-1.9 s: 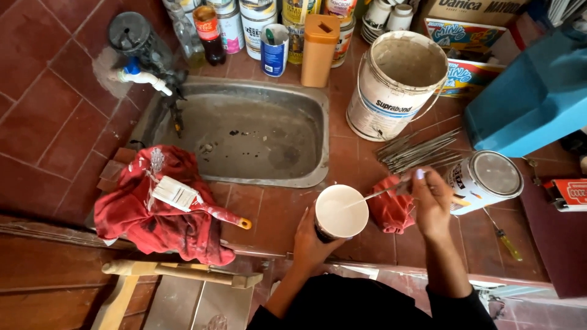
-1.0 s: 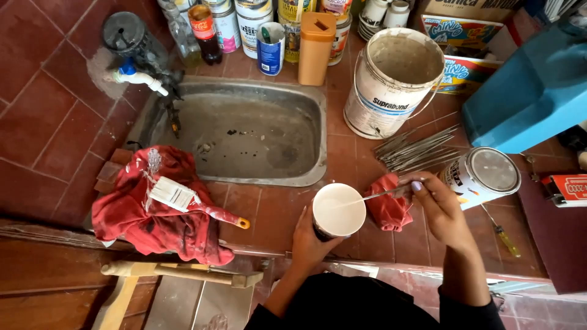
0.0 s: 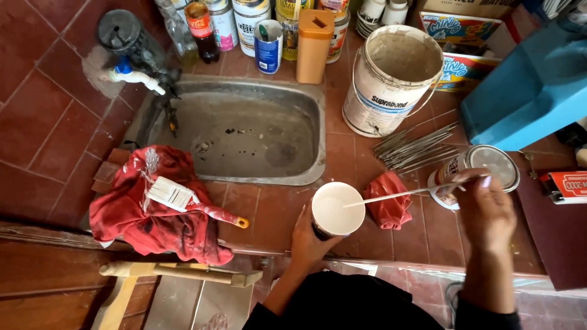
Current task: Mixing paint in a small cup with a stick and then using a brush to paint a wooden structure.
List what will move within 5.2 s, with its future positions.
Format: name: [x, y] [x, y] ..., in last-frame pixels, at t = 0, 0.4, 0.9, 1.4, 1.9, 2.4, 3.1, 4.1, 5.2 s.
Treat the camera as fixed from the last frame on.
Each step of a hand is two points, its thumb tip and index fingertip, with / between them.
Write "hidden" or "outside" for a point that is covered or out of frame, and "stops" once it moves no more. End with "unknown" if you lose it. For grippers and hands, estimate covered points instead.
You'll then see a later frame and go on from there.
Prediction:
thin stirring stick: [404, 193] [378, 201] [416, 194] [378, 195] [397, 193] [371, 195] [387, 195] [434, 182] hidden
left hand: [342, 236]/[312, 198] [343, 235]/[313, 199] [342, 236]/[312, 200] [343, 235]/[313, 199] [344, 238]/[311, 199] [346, 238]/[312, 200] [343, 233]/[312, 199] [349, 239]/[293, 189] unknown
right hand: [483, 177]/[461, 181] [417, 192]/[410, 185] [476, 187]/[472, 187] [427, 180]/[425, 186] [445, 192]/[443, 194] [423, 190]/[417, 191] [441, 193]/[430, 183] [503, 193]/[505, 190] [148, 244]/[136, 239]

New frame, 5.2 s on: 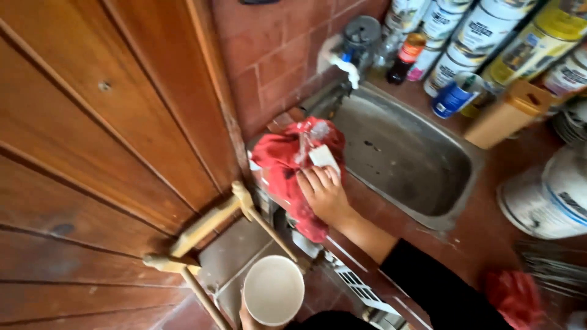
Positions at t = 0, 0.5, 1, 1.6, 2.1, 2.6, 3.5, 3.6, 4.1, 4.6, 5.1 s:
red-handled paintbrush: [330, 174] [336, 179] [380, 161] outside outside hidden hidden hidden hidden hidden hidden
right hand: [305, 186]/[298, 176] [335, 201]/[345, 190] [383, 195]/[379, 188] outside outside unknown

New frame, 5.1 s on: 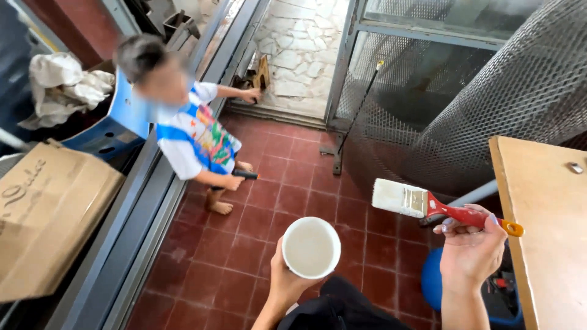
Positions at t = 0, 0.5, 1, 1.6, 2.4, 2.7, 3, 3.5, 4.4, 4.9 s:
small cup of white paint: [311, 248] [316, 91] [288, 12] outside outside outside outside outside outside outside
red-handled paintbrush: [443, 210] [394, 53] outside outside outside outside outside outside outside outside
left hand: [330, 272]/[296, 230] [325, 103]/[304, 84] [293, 20]/[277, 7] outside outside outside outside outside outside outside
right hand: [491, 221]/[465, 208] [417, 49]/[406, 51] outside outside outside outside outside outside outside outside

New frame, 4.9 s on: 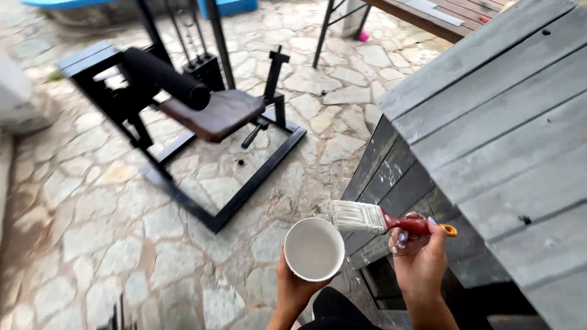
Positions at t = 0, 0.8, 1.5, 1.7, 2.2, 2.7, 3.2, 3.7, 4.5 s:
small cup of white paint: [314, 249] [321, 58] [366, 29] [385, 18] [433, 0] [442, 15] [423, 20] [404, 11] [413, 25]
red-handled paintbrush: [393, 223] [362, 53] [406, 17] [426, 0] outside outside outside outside [398, 4]
left hand: [335, 273]/[298, 235] [326, 68]/[313, 51] [363, 34]/[368, 27] [380, 22]/[386, 15] [424, 2]/outside [430, 11]/[453, 18] [409, 15]/[434, 24] [394, 11]/[420, 12] [400, 21]/[425, 27]
right hand: [427, 221]/[407, 215] [380, 52]/[371, 51] [418, 18]/[412, 17] outside outside outside outside outside outside/[396, 4]

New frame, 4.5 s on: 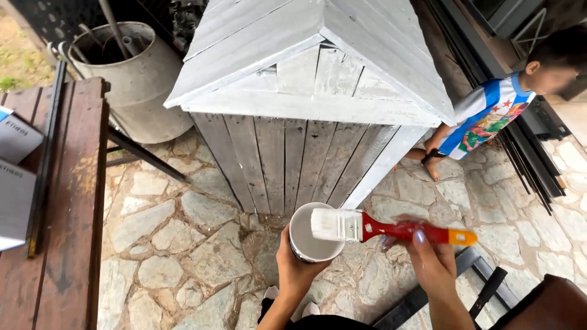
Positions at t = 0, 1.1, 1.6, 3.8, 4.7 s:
small cup of white paint: [316, 233] [333, 195] [323, 201] [307, 231] [304, 231]
red-handled paintbrush: [387, 230] [358, 212] [361, 202] [419, 159] [385, 178]
left hand: [333, 256]/[296, 221] [336, 208]/[322, 184] [329, 217]/[315, 197] [314, 242]/[300, 225] [311, 243]/[297, 226]
right hand: [419, 232]/[403, 220] [357, 215]/[359, 212] [368, 203]/[365, 204] [414, 148]/[416, 148] [390, 176]/[383, 181]

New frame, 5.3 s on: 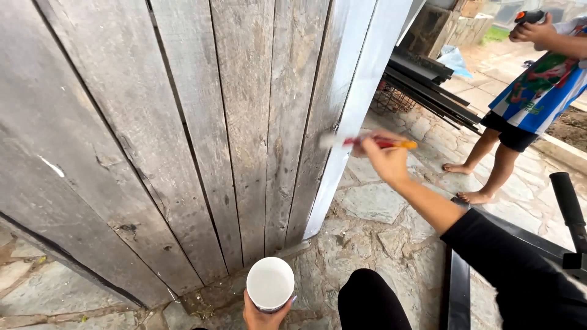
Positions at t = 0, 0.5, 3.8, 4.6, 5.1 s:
small cup of white paint: [270, 285] [274, 285] [270, 275] [279, 264] [279, 262]
red-handled paintbrush: [364, 142] hidden [326, 191] [309, 241] [321, 228]
left hand: [292, 299]/[252, 280] [294, 300]/[255, 281] [285, 286]/[254, 273] [288, 280]/[257, 253] [287, 280]/[257, 253]

